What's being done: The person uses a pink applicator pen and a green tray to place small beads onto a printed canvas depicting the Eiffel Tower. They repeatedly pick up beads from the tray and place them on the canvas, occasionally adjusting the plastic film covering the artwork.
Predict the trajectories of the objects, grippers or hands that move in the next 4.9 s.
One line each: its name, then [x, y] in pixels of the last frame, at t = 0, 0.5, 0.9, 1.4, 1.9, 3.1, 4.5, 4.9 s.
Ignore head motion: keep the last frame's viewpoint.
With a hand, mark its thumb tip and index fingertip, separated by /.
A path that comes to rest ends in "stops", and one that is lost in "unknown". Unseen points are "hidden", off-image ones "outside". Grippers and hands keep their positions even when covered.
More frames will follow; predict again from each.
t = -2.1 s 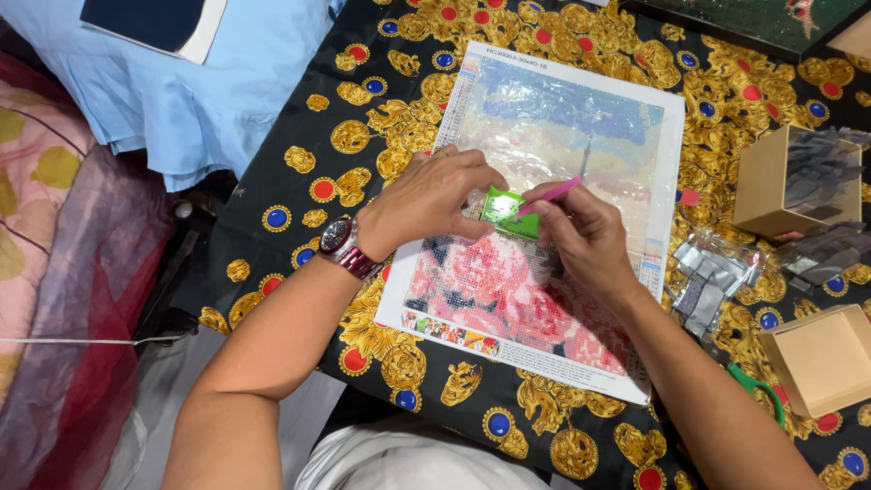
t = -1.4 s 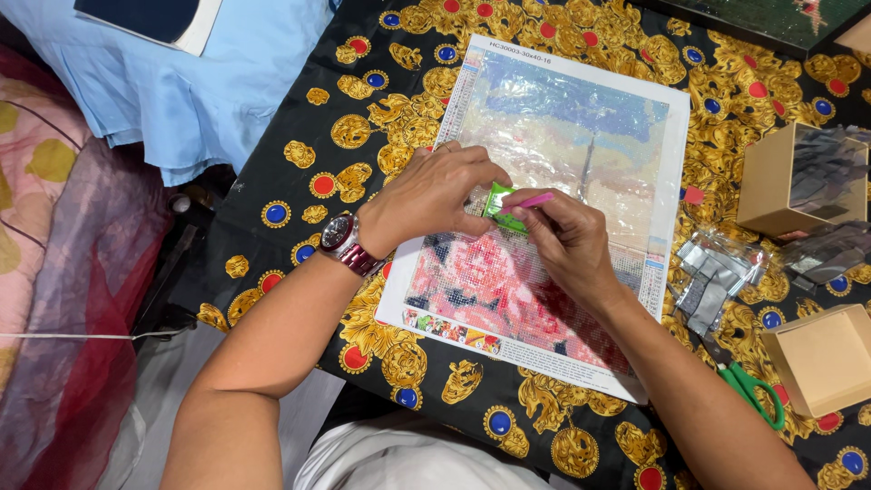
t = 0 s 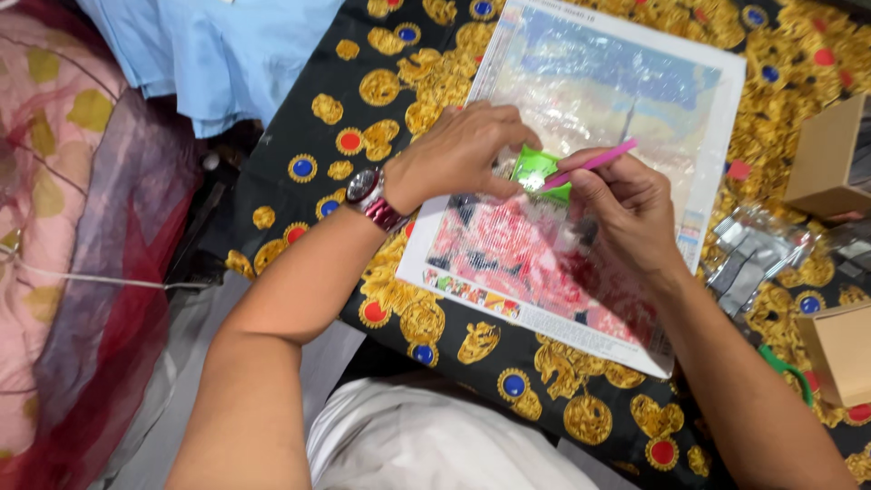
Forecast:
pink applicator pen: [591, 163] [523, 231] [509, 245] [505, 248] [496, 258] [587, 162] [570, 164] [568, 165]
right hand: [578, 177]/[564, 168] [517, 248]/[502, 245] [503, 260]/[491, 257] [500, 264]/[488, 258] [496, 270]/[484, 264] [571, 174]/[560, 165] [552, 176]/[544, 164] [549, 176]/[543, 161]

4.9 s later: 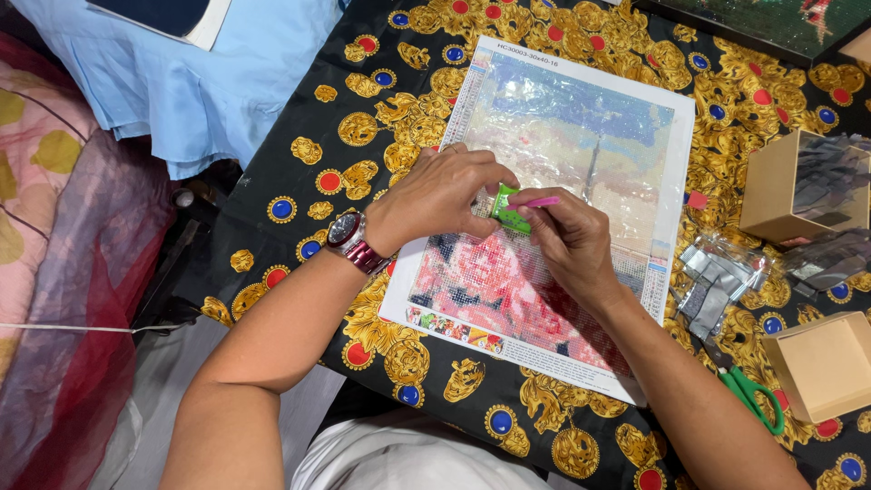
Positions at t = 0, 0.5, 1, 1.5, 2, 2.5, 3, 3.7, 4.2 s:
pink applicator pen: [538, 203] [548, 195] [559, 200] [507, 257] [491, 278] [487, 279] [480, 297] [592, 179] [566, 188]
green bead tray: [510, 211] [516, 211] [516, 212] [528, 211] stops
right hand: [520, 213]/[513, 200] [533, 207]/[524, 198] [547, 212]/[534, 204] [500, 272]/[485, 271] [485, 291]/[473, 288] [483, 295]/[472, 290] [481, 306]/[468, 300] [581, 188]/[570, 182] [552, 201]/[542, 190]

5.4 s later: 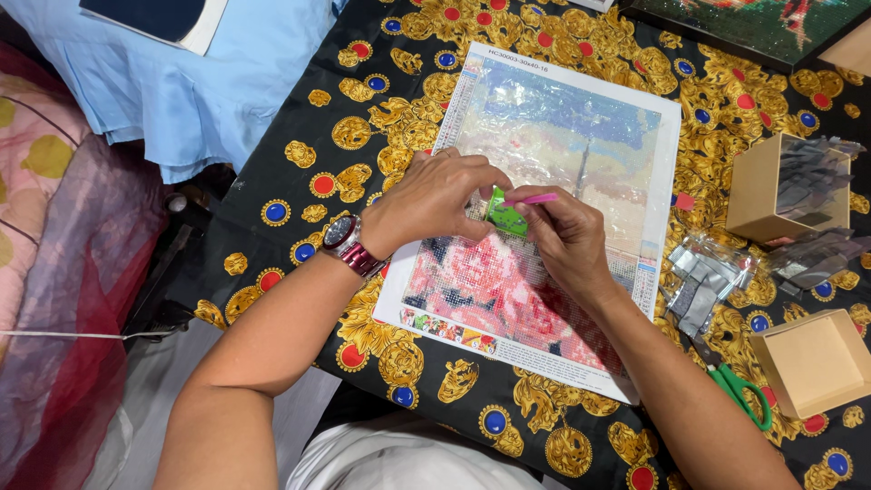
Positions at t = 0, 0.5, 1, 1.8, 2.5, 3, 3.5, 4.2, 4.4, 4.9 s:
pink applicator pen: [533, 199] [546, 190] [530, 223] [489, 275] [484, 280] [481, 285] [574, 185] [555, 196] [563, 192] [553, 193]
right hand: [518, 210]/[509, 198] [533, 204]/[524, 194] [523, 239]/[508, 236] [484, 287]/[472, 287] [482, 293]/[469, 289] [478, 299]/[469, 296] [565, 193]/[552, 188] [542, 209]/[532, 201] [551, 204]/[540, 194] [539, 206]/[530, 196]

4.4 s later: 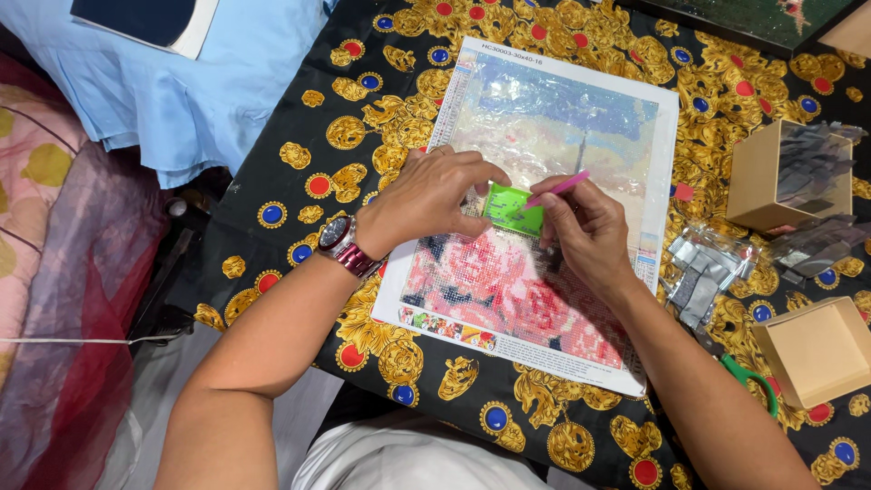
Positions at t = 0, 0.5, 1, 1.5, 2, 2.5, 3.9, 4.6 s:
pink applicator pen: [558, 188] [548, 189] [530, 194] [527, 195] [548, 183] [538, 188] [549, 184] [557, 178]
right hand: [546, 200]/[535, 191] [534, 202]/[525, 192] [515, 207]/[507, 197] [516, 210]/[507, 201] [537, 194]/[526, 188] [527, 200]/[518, 192] [541, 192]/[529, 188] [551, 187]/[539, 181]

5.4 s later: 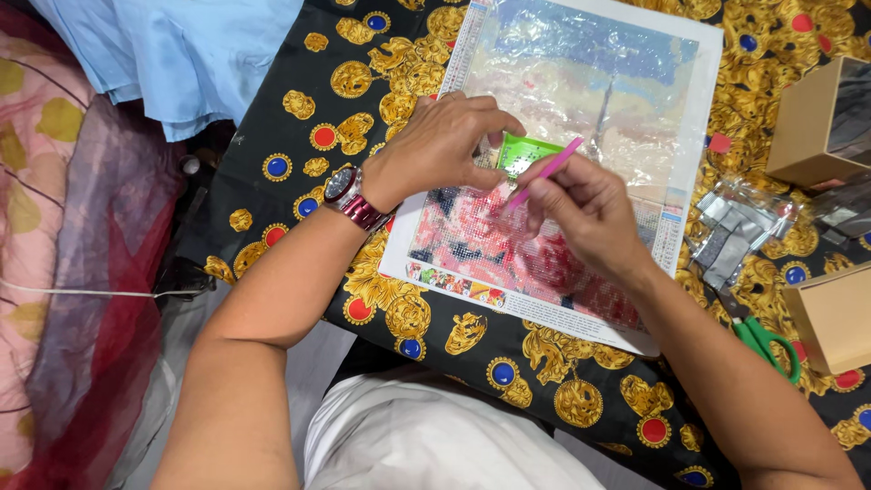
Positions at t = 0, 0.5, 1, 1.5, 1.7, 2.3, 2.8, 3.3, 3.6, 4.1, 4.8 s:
pink applicator pen: [544, 171] [514, 221] [508, 228] [502, 236] [501, 241] [601, 133] [603, 131] [570, 147] [570, 139] [551, 146] [549, 146]
right hand: [535, 190]/[522, 183] [508, 235]/[498, 236] [500, 241]/[491, 240] [498, 250]/[488, 247] [498, 257]/[489, 248] [590, 144]/[580, 138] [589, 142]/[579, 134] [551, 161]/[542, 151] [552, 153]/[544, 143] [534, 160]/[526, 147] [534, 158]/[526, 147]

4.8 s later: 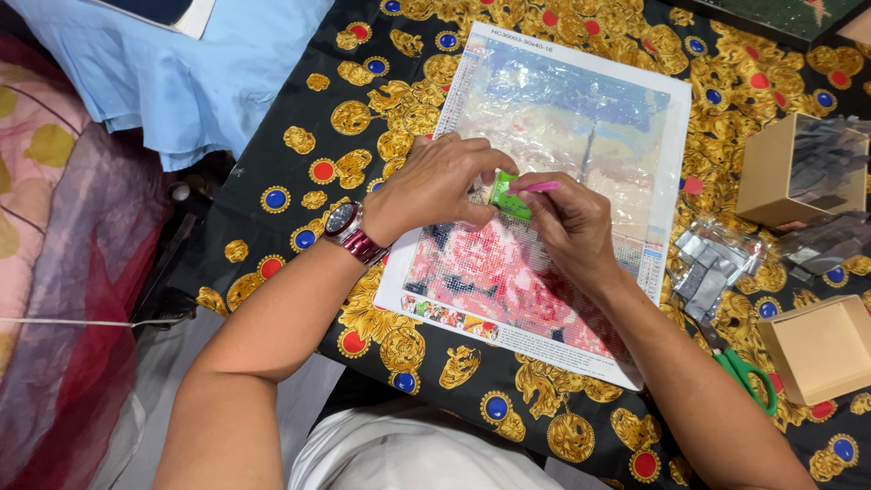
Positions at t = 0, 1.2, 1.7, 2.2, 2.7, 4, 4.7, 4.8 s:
pink applicator pen: [536, 186] [555, 194] [517, 243] [507, 243] [503, 242] [507, 248] [515, 233] [515, 230]
green bead tray: [512, 197] [519, 195] [533, 201] stops
right hand: [522, 197]/[514, 187] [546, 208]/[534, 198] [514, 258]/[497, 258] [504, 260]/[489, 252] [501, 256]/[487, 252] [503, 262]/[489, 258] [514, 248]/[495, 244] [512, 247]/[496, 244]

